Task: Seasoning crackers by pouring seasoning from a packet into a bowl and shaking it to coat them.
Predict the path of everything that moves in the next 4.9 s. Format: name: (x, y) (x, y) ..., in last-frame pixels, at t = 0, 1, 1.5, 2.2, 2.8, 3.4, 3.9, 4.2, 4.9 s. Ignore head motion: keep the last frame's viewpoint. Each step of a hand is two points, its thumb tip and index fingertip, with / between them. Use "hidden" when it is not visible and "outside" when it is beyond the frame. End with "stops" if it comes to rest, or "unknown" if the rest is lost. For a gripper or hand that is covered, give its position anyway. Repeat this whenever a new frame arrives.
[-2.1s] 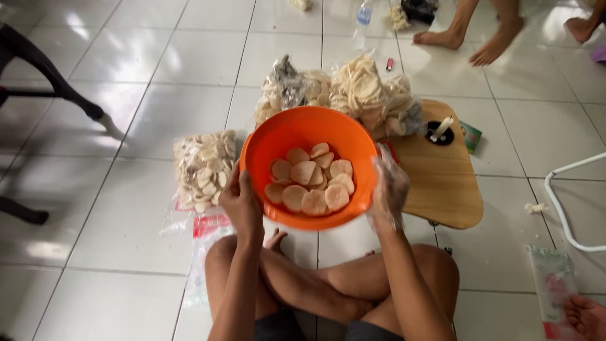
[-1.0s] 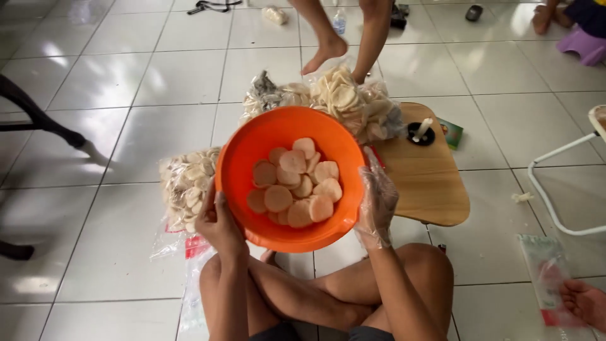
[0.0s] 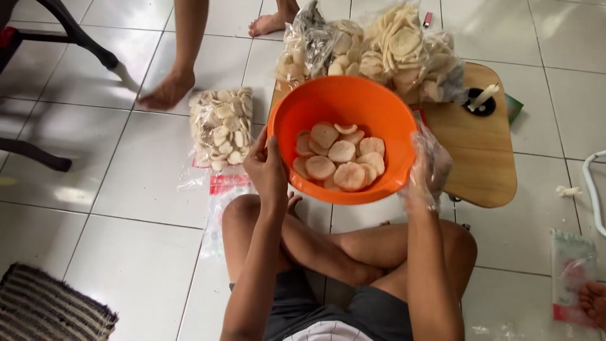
orange plastic bowl of crackers: (343, 140) (351, 133) (344, 136) (345, 145) (353, 152) (350, 154) (354, 151) (349, 144) (346, 157)
left hand: (273, 136)/(268, 122) (272, 141)/(267, 125) (275, 135)/(269, 121) (277, 138)/(272, 123) (276, 150)/(271, 134) (278, 154)/(274, 141) (281, 145)/(279, 131) (277, 145)/(274, 132) (273, 154)/(268, 139)
right hand: (416, 156)/(419, 141) (418, 140)/(427, 120) (409, 136)/(418, 121) (415, 146)/(418, 131) (428, 154)/(433, 143) (424, 169)/(429, 151) (427, 154)/(431, 139) (418, 150)/(418, 133) (407, 157)/(412, 142)

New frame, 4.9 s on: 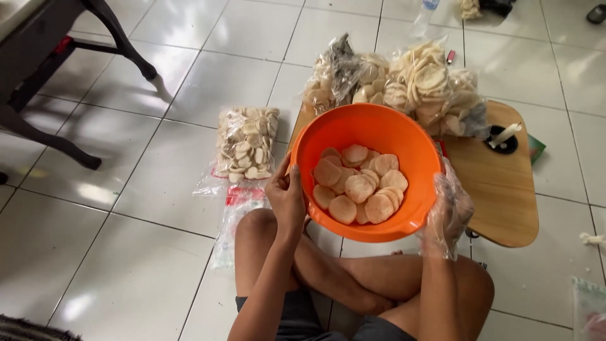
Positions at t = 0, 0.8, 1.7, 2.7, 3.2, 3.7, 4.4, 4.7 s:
orange plastic bowl of crackers: (365, 172) (371, 167) (366, 182) (362, 156) (359, 161) (361, 153) (361, 169) (366, 171)
left hand: (294, 164)/(289, 150) (295, 157)/(298, 141) (292, 173)/(286, 159) (291, 151)/(289, 137) (290, 155)/(287, 140) (289, 155)/(285, 138) (290, 168)/(284, 150) (291, 170)/(286, 153)
right hand: (428, 176)/(433, 161) (439, 169)/(441, 157) (435, 184)/(443, 170) (423, 157)/(425, 143) (425, 164)/(429, 148) (419, 155)/(424, 142) (414, 169)/(426, 154) (437, 171)/(444, 154)

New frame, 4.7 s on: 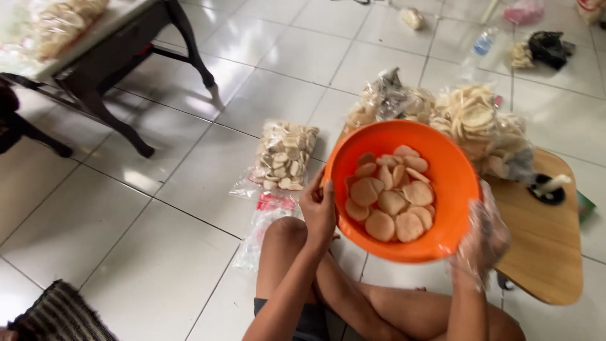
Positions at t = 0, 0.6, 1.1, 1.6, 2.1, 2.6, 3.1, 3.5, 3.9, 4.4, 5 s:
orange plastic bowl of crackers: (402, 190) (400, 182) (387, 172) (388, 167) (392, 164) (394, 164) (393, 165) (395, 166) (396, 171) (393, 177) (394, 177)
left hand: (330, 179)/(327, 163) (325, 176)/(321, 159) (318, 171)/(314, 154) (319, 154)/(320, 138) (329, 151)/(328, 137) (328, 152)/(327, 138) (330, 150)/(328, 139) (333, 151)/(332, 141) (327, 159)/(325, 141) (324, 166)/(322, 149) (327, 166)/(324, 152)
right hand: (475, 200)/(483, 186) (465, 193)/(480, 175) (443, 176)/(434, 156) (453, 182)/(465, 165) (441, 175)/(450, 162) (452, 175)/(460, 162) (453, 177)/(455, 166) (460, 180)/(460, 171) (462, 183)/(471, 167) (451, 183)/(460, 171) (450, 182)/(458, 169)

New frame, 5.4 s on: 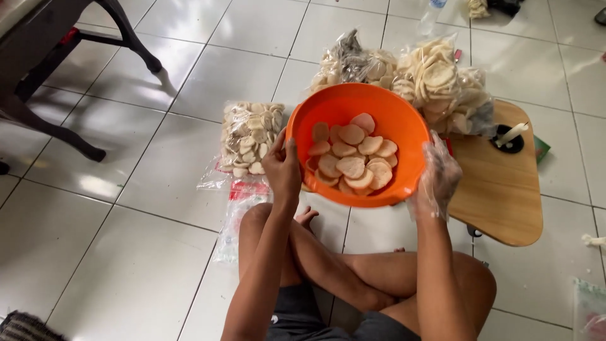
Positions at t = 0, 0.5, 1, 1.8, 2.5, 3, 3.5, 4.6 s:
right hand: (418, 148)/(422, 134) (417, 149)/(425, 132) (420, 153)/(419, 142) (424, 142)/(427, 127) (425, 152)/(416, 154) (422, 143)/(424, 130) (426, 148)/(433, 134) (424, 149)/(433, 131)

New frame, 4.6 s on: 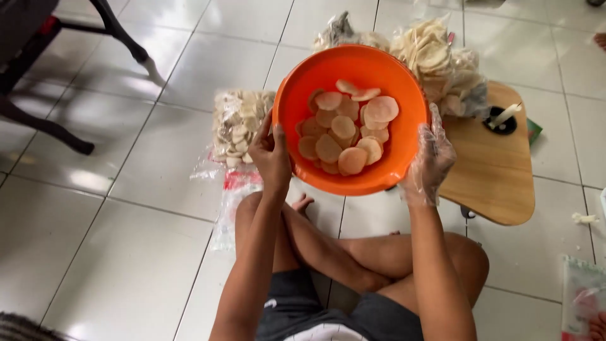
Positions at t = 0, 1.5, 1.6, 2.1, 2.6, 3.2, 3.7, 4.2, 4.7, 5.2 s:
orange plastic bowl of crackers: (351, 120) (363, 172) (365, 170) (373, 159) (368, 144) (369, 135) (365, 135) (366, 138) (357, 137) (351, 128)
left hand: (276, 126)/(271, 108) (291, 169)/(284, 153) (294, 166)/(290, 152) (294, 152)/(285, 131) (296, 140)/(291, 126) (294, 138)/(288, 118) (291, 136)/(286, 117) (295, 134)/(290, 114) (291, 133)/(286, 115) (283, 121)/(281, 107)
right hand: (418, 123)/(427, 104) (430, 168)/(438, 156) (431, 165)/(437, 154) (451, 162)/(460, 143) (438, 146)/(442, 131) (441, 145)/(451, 127) (436, 137)/(446, 121) (432, 144)/(439, 128) (420, 143)/(419, 133) (417, 134)/(421, 121)

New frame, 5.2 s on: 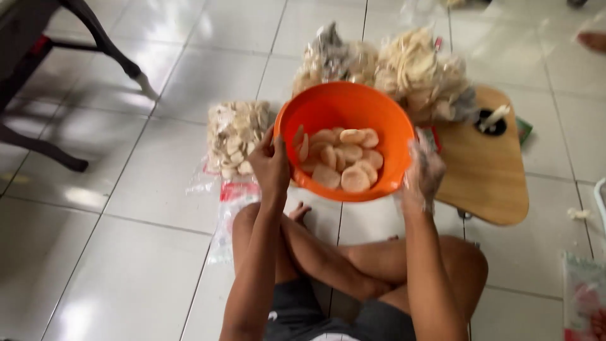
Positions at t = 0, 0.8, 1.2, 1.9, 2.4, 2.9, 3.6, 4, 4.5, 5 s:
right hand: (410, 145)/(413, 132) (415, 145)/(419, 132) (417, 144)/(422, 131) (420, 141)/(422, 129) (418, 141)/(424, 125) (410, 147)/(412, 134) (414, 150)/(422, 134) (414, 143)/(420, 122) (417, 163)/(421, 145) (417, 145)/(423, 131)

